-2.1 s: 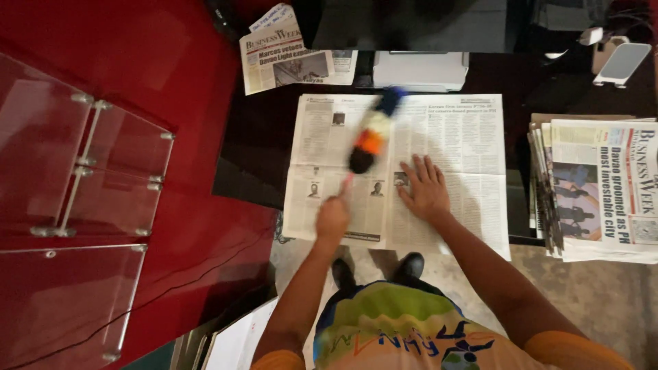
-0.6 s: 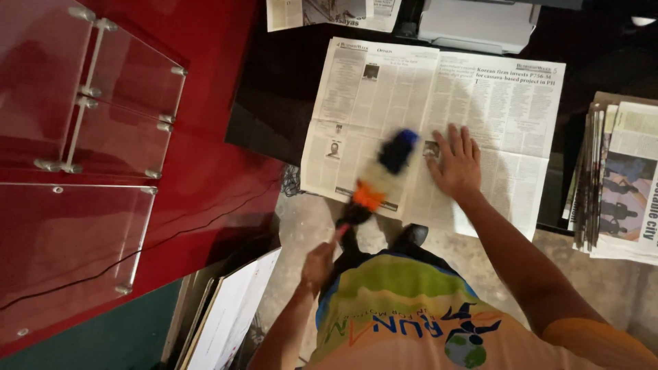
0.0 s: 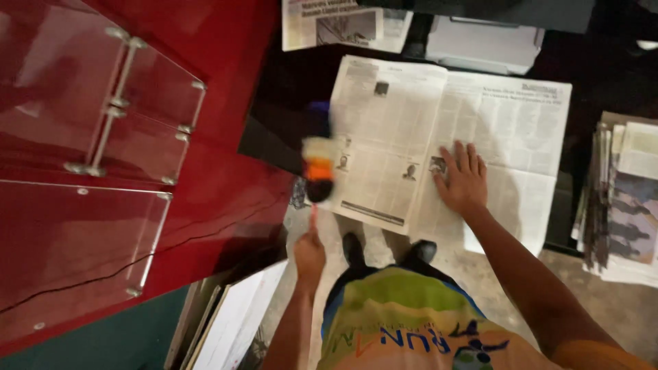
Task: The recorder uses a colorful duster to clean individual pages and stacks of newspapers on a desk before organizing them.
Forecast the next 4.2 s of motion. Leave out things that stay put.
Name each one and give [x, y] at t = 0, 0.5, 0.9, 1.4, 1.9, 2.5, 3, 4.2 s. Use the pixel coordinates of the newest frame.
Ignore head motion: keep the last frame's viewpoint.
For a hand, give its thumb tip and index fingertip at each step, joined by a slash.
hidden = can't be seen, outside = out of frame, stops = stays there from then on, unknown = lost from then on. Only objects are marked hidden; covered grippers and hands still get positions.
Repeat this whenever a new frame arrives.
multicolored duster with red handle: [319, 168] [334, 146] [404, 120] [385, 111] [428, 150] [543, 143] [466, 144] [555, 224]
left hand: [321, 233]/[321, 221] [320, 202]/[319, 186] [368, 186]/[374, 162] [365, 189]/[364, 167] [391, 174]/[396, 162] [396, 157]/[399, 129] [410, 153]/[420, 122] [417, 148]/[418, 110]
right hand: [436, 173]/[444, 147] [433, 177]/[442, 150] [434, 175]/[442, 149] [431, 175]/[439, 152] [436, 190]/[442, 175] [523, 189]/[533, 171] [472, 192]/[475, 190] [530, 263]/[539, 253]

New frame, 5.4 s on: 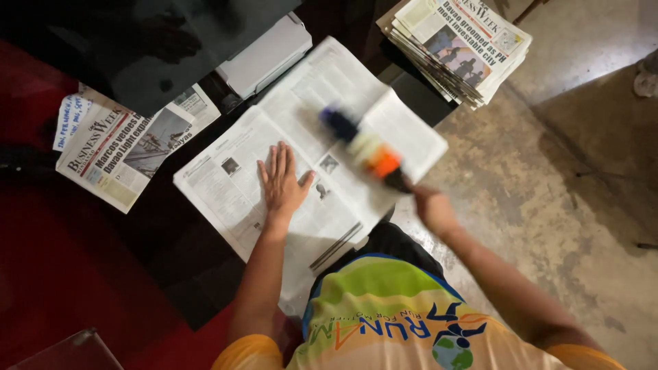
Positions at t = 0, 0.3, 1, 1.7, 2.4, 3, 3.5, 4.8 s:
multicolored duster with red handle: [382, 162] [434, 119] [327, 136] [377, 72] [373, 182] [416, 165] [471, 34] [491, 28]
open newspaper: [314, 168] [314, 168] [314, 168] [314, 168] [314, 168] [314, 168] [314, 168] [337, 167]
left hand: [313, 172]/[286, 146] [310, 175]/[284, 147] [308, 177]/[280, 149] [306, 177]/[279, 149] [304, 177]/[275, 151] [303, 178]/[275, 152] [403, 185]/[398, 169] [434, 168]/[427, 163]
right hand: [418, 196]/[405, 179] [451, 157]/[446, 150] [366, 164]/[360, 160] [396, 108]/[393, 97] [413, 211]/[410, 208] [435, 201]/[431, 194] [501, 80]/[501, 58] [441, 100]/[437, 91]

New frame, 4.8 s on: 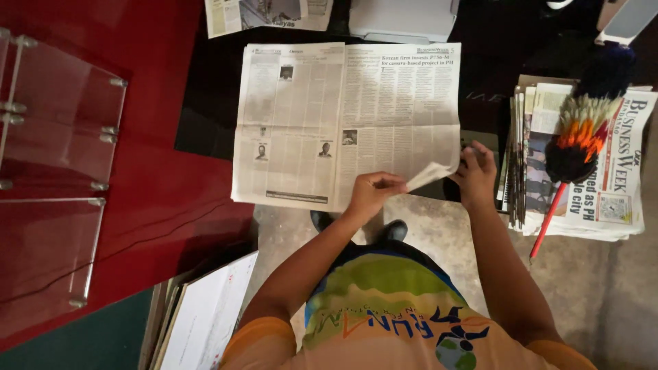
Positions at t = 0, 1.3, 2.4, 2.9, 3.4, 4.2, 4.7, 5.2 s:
open newspaper: [341, 128] [348, 131] [361, 127] [351, 126] [350, 134] [359, 136] [360, 137] [358, 131]
left hand: [404, 190]/[404, 182] [267, 185]/[259, 176] [278, 200]/[258, 188] [256, 209]/[240, 204] [255, 186]/[233, 171] [275, 171]/[263, 153] stops
right hand: [468, 151]/[473, 143] [461, 170]/[455, 149] [374, 159]/[378, 133] [334, 139]/[334, 110] [336, 135]/[350, 103] [363, 84]/[369, 88] [350, 89]/[355, 64] [355, 80]/[362, 55]

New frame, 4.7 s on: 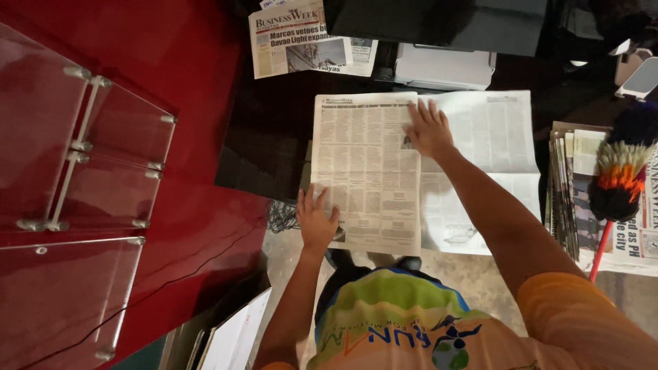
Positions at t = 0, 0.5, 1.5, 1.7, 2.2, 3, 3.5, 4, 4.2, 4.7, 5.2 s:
multicolored duster with red handle: [620, 179] [620, 179] [620, 179] [620, 179] [620, 179] [458, 146] [289, 148] [310, 133] [388, 161] [379, 212] [370, 236]
left hand: [335, 208]/[325, 190] [339, 208]/[327, 188] [363, 202]/[350, 178] [364, 202]/[351, 177] [376, 210]/[368, 186] [445, 216]/[449, 198] [308, 200]/[307, 188] [326, 188]/[324, 169] [361, 213]/[367, 195] [354, 265]/[355, 248] [360, 292]/[362, 279]
right hand: [405, 126]/[409, 102] [409, 117]/[416, 93] [393, 221]/[401, 191] [404, 248]/[409, 216] [560, 215]/[577, 214] [470, 181]/[464, 165] [434, 179]/[437, 154] [434, 180]/[437, 154] [431, 180]/[433, 156] [425, 176]/[429, 151] [423, 174]/[426, 150]

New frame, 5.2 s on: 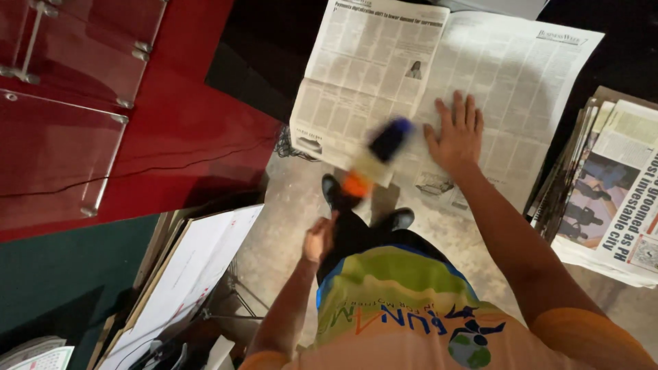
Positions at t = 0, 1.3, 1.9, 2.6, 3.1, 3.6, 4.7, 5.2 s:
multicolored duster with red handle: [358, 183] [320, 66] [381, 82] [384, 81] [389, 111] [374, 75] [437, 108] [433, 108]
left hand: [329, 230]/[334, 219] [318, 143]/[318, 126] [328, 131]/[332, 126] [345, 131]/[354, 114] [336, 154]/[350, 132] [360, 155]/[364, 149] [390, 120]/[401, 90] [393, 116]/[404, 92]
right hand: [427, 126]/[439, 100] [427, 130]/[440, 103] [429, 133]/[441, 106] [428, 134]/[440, 108] [427, 135]/[439, 109] [398, 137]/[399, 130] [435, 141]/[446, 114] [431, 146]/[443, 119]

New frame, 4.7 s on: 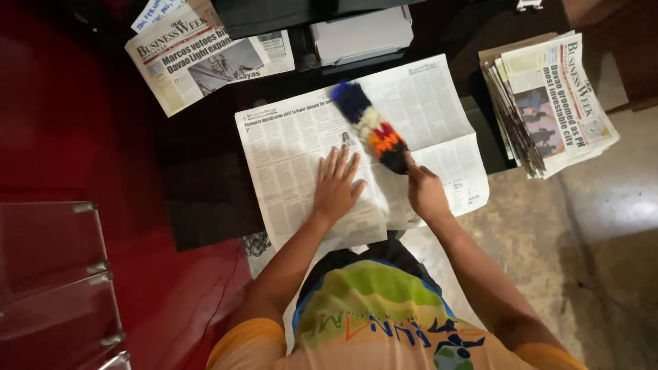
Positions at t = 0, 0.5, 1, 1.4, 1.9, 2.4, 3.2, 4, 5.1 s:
multicolored duster with red handle: [381, 139] [374, 136] [394, 162] [452, 155] [482, 198] [504, 157] [414, 178] [465, 110] [418, 180]
left hand: [365, 182]/[357, 154] [364, 177]/[359, 152] [367, 169]/[358, 147] [369, 171]/[358, 148] [364, 160]/[346, 141] [359, 160]/[339, 140] [359, 174]/[349, 153] [362, 184]/[357, 159] [360, 166]/[348, 144]
right hand: [412, 177]/[406, 152] [404, 175]/[398, 149] [431, 197]/[429, 195] [475, 203]/[471, 190] [494, 242]/[494, 234] [518, 203]/[513, 183] [451, 214]/[444, 197] [479, 152]/[476, 136] [454, 217]/[447, 209]

